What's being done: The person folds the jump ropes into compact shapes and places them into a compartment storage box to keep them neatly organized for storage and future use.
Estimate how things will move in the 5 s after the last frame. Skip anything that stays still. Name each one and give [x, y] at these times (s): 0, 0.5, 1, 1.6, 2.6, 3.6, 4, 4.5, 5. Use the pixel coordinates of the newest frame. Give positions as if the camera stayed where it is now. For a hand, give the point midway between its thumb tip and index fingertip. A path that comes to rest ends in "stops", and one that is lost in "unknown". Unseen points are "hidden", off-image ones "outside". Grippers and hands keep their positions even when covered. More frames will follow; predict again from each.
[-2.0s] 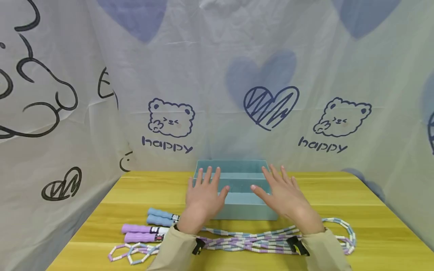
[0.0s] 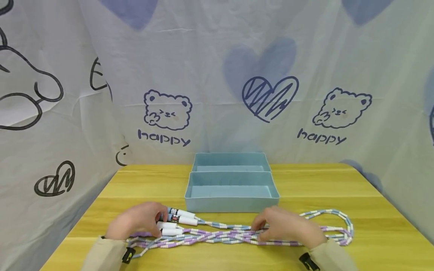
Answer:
purple and white beaded jump rope: [214, 236] [206, 233] [210, 221] [224, 189] [237, 167] [231, 202] [235, 202] [231, 200] [226, 195]
left hand: [164, 224] [165, 222] [190, 214] [193, 193] [185, 185] [232, 202] [226, 209] [216, 210] [218, 199]
right hand: [250, 232] [252, 233] [227, 211] [252, 194] [294, 165] [229, 199] [243, 186] [252, 196] [233, 222]

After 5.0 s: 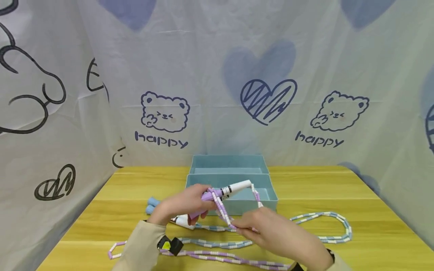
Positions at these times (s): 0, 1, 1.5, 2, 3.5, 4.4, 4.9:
purple and white beaded jump rope: [224, 202] [230, 188] [229, 188] [235, 193] [239, 206] [239, 196] [232, 183]
left hand: [216, 202] [225, 190] [222, 188] [219, 194] [225, 208] [232, 183] [223, 175]
right hand: [231, 226] [235, 202] [233, 212] [242, 200] [276, 165] [267, 186] [266, 187]

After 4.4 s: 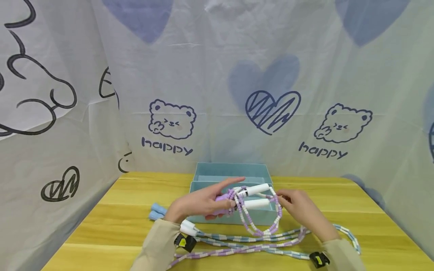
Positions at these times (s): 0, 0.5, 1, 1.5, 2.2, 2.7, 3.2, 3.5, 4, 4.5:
purple and white beaded jump rope: [243, 203] [237, 190] [231, 182] [234, 185] [238, 191] [240, 204] [239, 203] [239, 206] [235, 207] [235, 207]
left hand: [237, 190] [227, 182] [223, 174] [225, 177] [232, 187] [240, 203] [242, 197] [234, 205] [231, 205] [228, 204]
right hand: [270, 194] [270, 196] [258, 215] [252, 230] [246, 192] [248, 182] [244, 188] [254, 189] [270, 185] [275, 183]

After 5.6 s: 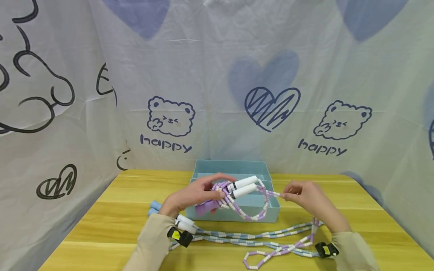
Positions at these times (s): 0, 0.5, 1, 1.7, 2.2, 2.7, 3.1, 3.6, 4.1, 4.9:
purple and white beaded jump rope: [231, 194] [228, 185] [230, 186] [240, 202] [243, 208] [245, 213] [244, 218] [247, 223] [246, 218] [247, 215]
left hand: [228, 186] [224, 176] [229, 182] [237, 201] [240, 207] [247, 198] [249, 201] [248, 206] [249, 219] [249, 219]
right hand: [277, 192] [268, 216] [251, 227] [248, 184] [250, 180] [249, 185] stops

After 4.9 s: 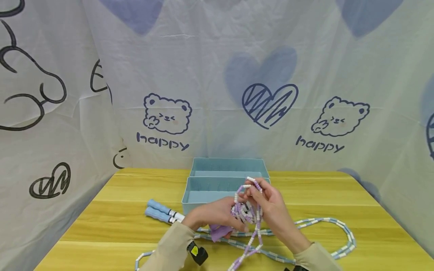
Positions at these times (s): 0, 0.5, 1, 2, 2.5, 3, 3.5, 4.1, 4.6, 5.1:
purple and white beaded jump rope: [244, 214] [241, 222] [238, 216] [229, 211] [227, 209] [223, 202] [222, 196] [224, 196] [231, 205] [239, 206]
left hand: [246, 218] [250, 207] [242, 211] [229, 208] [233, 194] [227, 188] [223, 185] [226, 183] [235, 198] [238, 198]
right hand: [243, 183] [241, 186] [259, 181] [270, 187] [276, 188] [281, 190] [263, 209] [257, 211] [248, 193] [246, 183]

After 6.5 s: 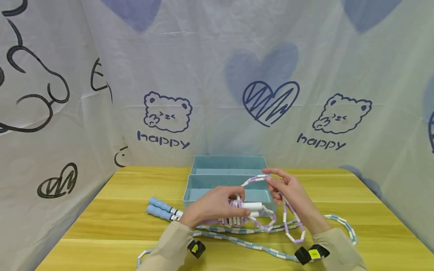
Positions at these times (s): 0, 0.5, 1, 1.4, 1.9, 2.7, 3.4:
purple and white beaded jump rope: [241, 209] [236, 211] [228, 209] [225, 202] [223, 195] [225, 190] [239, 202]
left hand: [244, 205] [243, 205] [238, 195] [233, 184] [229, 181] [231, 177] [244, 196]
right hand: [260, 173] [271, 177] [275, 181] [284, 183] [276, 197] [261, 222] [253, 186]

